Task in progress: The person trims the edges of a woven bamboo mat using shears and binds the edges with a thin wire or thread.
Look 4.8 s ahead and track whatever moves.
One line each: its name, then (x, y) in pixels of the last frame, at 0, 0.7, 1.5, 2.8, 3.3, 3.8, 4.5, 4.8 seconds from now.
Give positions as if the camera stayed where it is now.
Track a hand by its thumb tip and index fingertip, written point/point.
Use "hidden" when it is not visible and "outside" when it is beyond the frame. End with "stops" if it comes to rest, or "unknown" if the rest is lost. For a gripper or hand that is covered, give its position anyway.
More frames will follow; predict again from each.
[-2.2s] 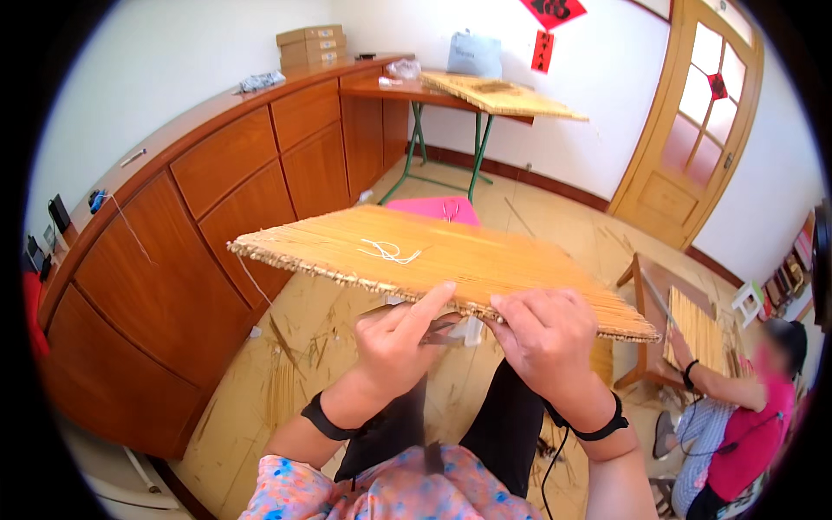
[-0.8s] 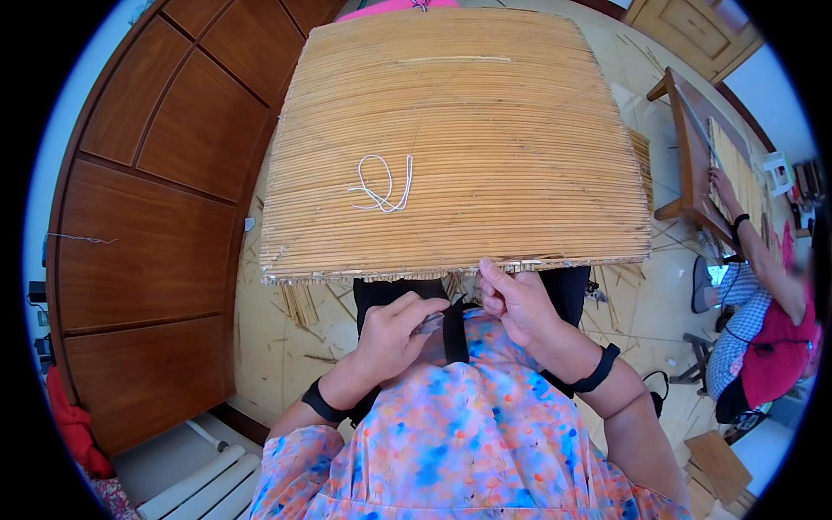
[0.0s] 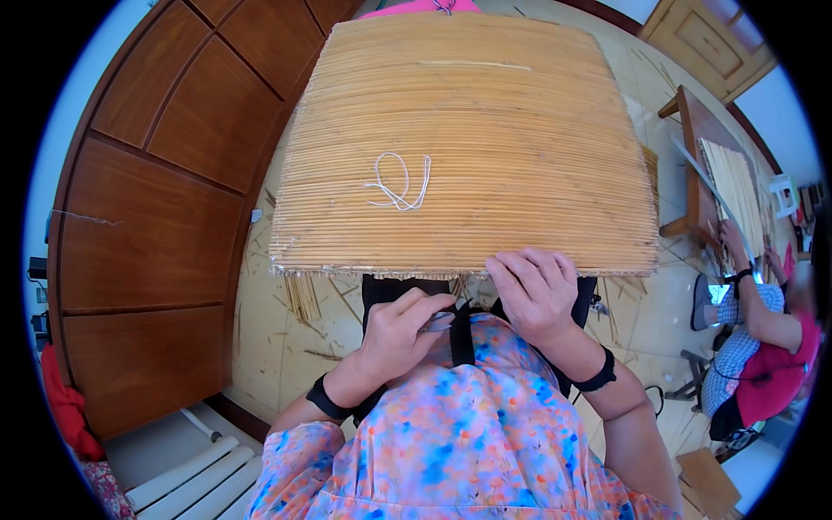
woven bamboo mat: (465, 143) (449, 73) outside outside (471, 133) (483, 156) stops
small metal shears: (438, 320) (430, 230) outside (243, 55) (443, 328) (432, 316) (435, 302) (434, 292)
left hand: (442, 322)/(449, 301) (449, 238)/(423, 203) outside (277, 85)/outside (434, 335)/(450, 315) (436, 318)/(444, 299) (437, 299)/(441, 284) (439, 304)/(437, 279)
right hand: (504, 284)/(495, 258) (541, 170)/(538, 142) outside outside (519, 279)/(506, 259) (513, 314)/(506, 291) (505, 295)/(513, 292) (508, 294)/(515, 283)

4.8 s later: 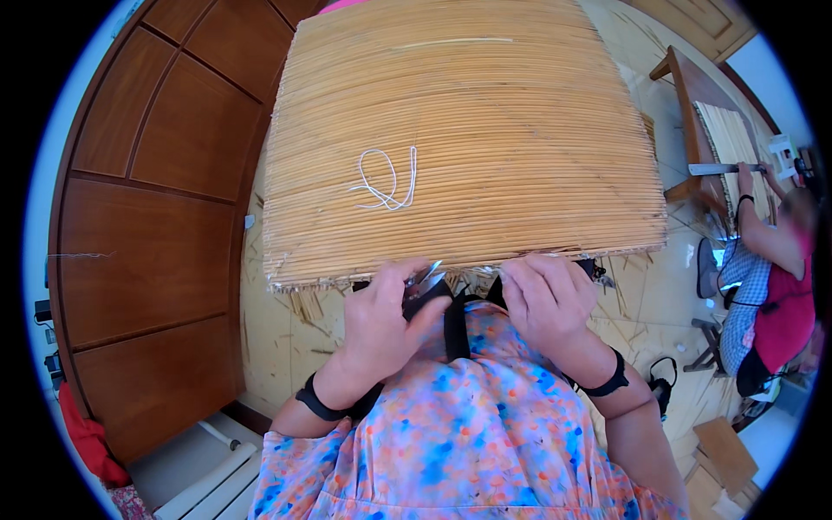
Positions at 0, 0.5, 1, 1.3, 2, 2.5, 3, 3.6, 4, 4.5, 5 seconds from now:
small metal shears: (424, 282) (443, 297) (450, 291) (461, 295) (433, 324) (458, 321) (459, 319) (463, 316) (465, 313) stops
left hand: (431, 294)/(425, 268) (446, 308)/(430, 289) (450, 305)/(436, 290) (461, 310)/(446, 291) (425, 328)/(432, 302) (439, 309)/(446, 303) (442, 310)/(448, 305) (447, 306)/(454, 300) stops
right hand: (505, 277)/(511, 264) (490, 282)/(489, 262) (491, 282)/(492, 265) (492, 282)/(492, 266) (488, 300)/(478, 282) (483, 301)/(477, 299) (487, 273)/(486, 283) (491, 267)/(482, 262) (502, 269)/(489, 270) (500, 270)/(493, 275) (500, 278)/(499, 293)

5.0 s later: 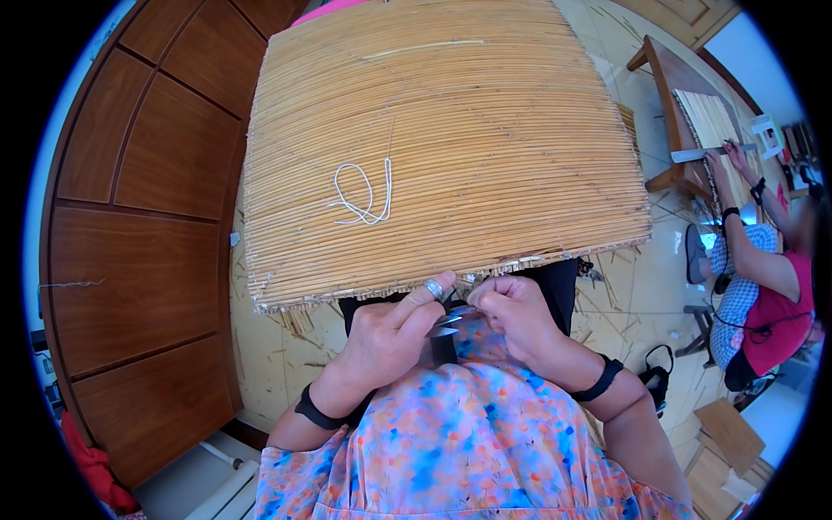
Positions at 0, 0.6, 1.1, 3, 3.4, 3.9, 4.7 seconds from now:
woven bamboo mat: (438, 139) (442, 140) (443, 142) (420, 151) outside outside outside
small metal shears: (443, 325) (449, 329) (451, 331) (431, 351) (378, 212) outside outside
left hand: (424, 319)/(430, 314) (431, 321)/(437, 316) (434, 323)/(443, 313) (417, 337)/(429, 324) (370, 196)/(370, 169) outside outside
right hand: (473, 291)/(473, 305) (473, 280)/(473, 293) (469, 291)/(464, 292) (507, 268)/(492, 247) (495, 28)/outside unknown

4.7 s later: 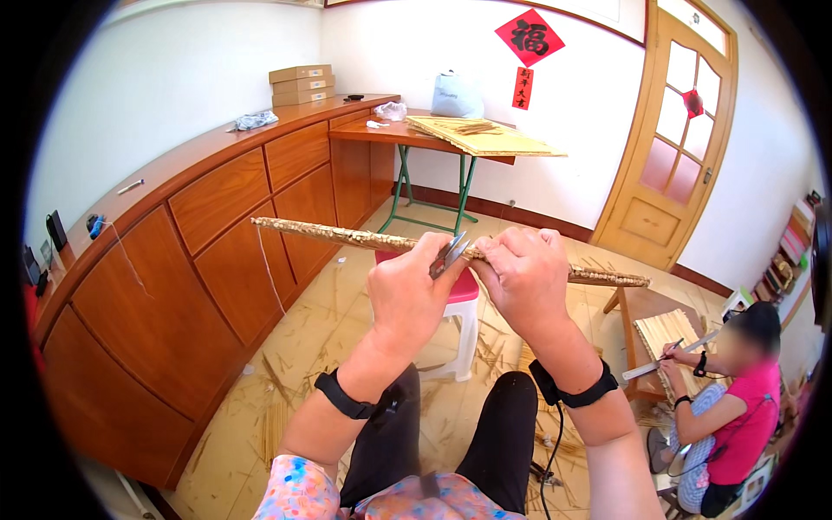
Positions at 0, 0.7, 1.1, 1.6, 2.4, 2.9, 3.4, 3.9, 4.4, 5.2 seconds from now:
woven bamboo mat: (449, 252) (435, 268) (440, 276) (463, 213) (445, 212) (438, 210) (445, 219) (458, 234) (460, 238) (467, 240)
small metal shears: (449, 255) (448, 284) (459, 383) (409, 355) (476, 241) (509, 260) (495, 268) (456, 202) (455, 207) (456, 212)
left hand: (460, 258)/(448, 244) (451, 286)/(444, 272) (476, 364)/(464, 367) (421, 349)/(415, 353) (469, 249)/(476, 212) (479, 265)/(482, 210) (467, 273)/(474, 217) (449, 223)/(440, 194) (456, 228)/(436, 209) (459, 231)/(437, 212)
right hand: (473, 263)/(482, 248) (462, 287)/(470, 281) (460, 296)/(463, 283) (529, 212)/(539, 199) (518, 209)/(529, 193) (522, 221)/(533, 198) (517, 219)/(531, 200) (502, 226)/(512, 214) (498, 234)/(506, 216) (500, 233)/(506, 224)

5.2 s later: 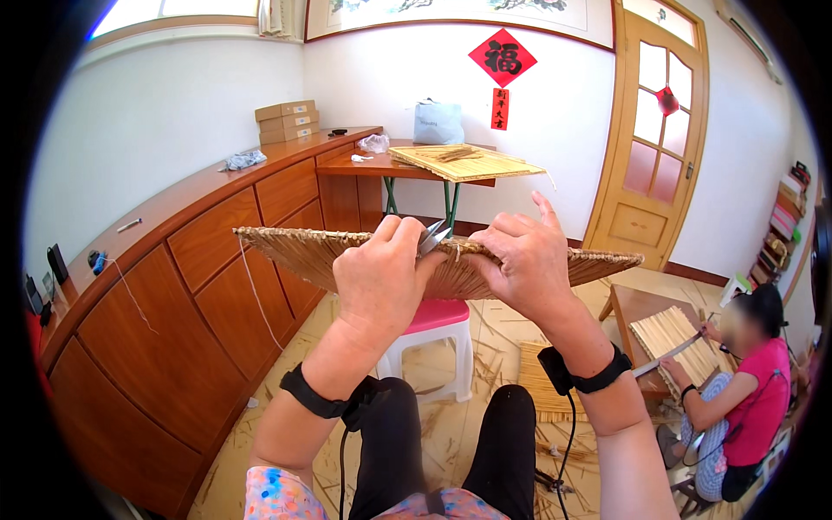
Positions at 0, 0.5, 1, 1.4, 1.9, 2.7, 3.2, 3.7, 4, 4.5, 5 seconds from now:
woven bamboo mat: (445, 264) (436, 302) (440, 366) (449, 378) (454, 376) (459, 379) (459, 379) (461, 378) (461, 378) stops
small metal shears: (432, 239) (421, 304) (427, 457) (426, 476) (435, 478) (449, 480) (449, 482) (451, 479) (464, 461) (477, 470) (456, 459)
left hand: (436, 256)/(414, 241) (429, 313)/(411, 299) (410, 443)/(429, 427) (415, 468)/(434, 452) (417, 472)/(436, 454) (439, 471)/(454, 461) (436, 474)/(453, 462) (440, 471)/(455, 459) (453, 460)/(461, 445) (465, 461)/(466, 455) (452, 455)/(459, 444)
right hand: (474, 254)/(478, 245) (470, 307)/(476, 305) (475, 432)/(468, 422) (477, 451)/(471, 443) (465, 450)/(467, 461) (467, 453)/(470, 465) (467, 461)/(467, 468) (474, 451)/(478, 464) (478, 448)/(483, 463) (477, 447)/(473, 461) (478, 444)/(481, 465)

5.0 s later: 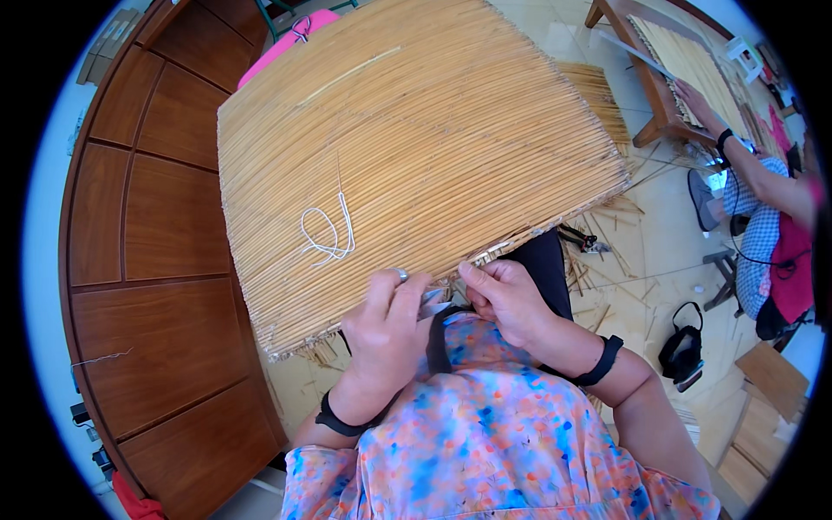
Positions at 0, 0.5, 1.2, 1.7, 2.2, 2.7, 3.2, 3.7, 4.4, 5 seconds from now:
small metal shears: (432, 303) (489, 352) (429, 298) (434, 291) (442, 301) (435, 295) (432, 291) (429, 288) (428, 290) (411, 289)
left hand: (426, 294)/(425, 280) (465, 330)/(469, 322) (429, 311)/(414, 294) (430, 307)/(419, 300) (436, 314)/(425, 309) (427, 312)/(418, 300) (450, 340)/(442, 330) (423, 306)/(414, 291) (422, 308)/(411, 301) (414, 308)/(401, 291)
right hand: (458, 263)/(474, 294) (460, 263)/(475, 297) (456, 279)/(462, 302) (462, 263)/(481, 294) (461, 260)/(475, 298) (459, 262)/(468, 296) (461, 262)/(466, 298) (451, 283)/(449, 292) (455, 316)/(451, 305) (468, 289)/(465, 291)

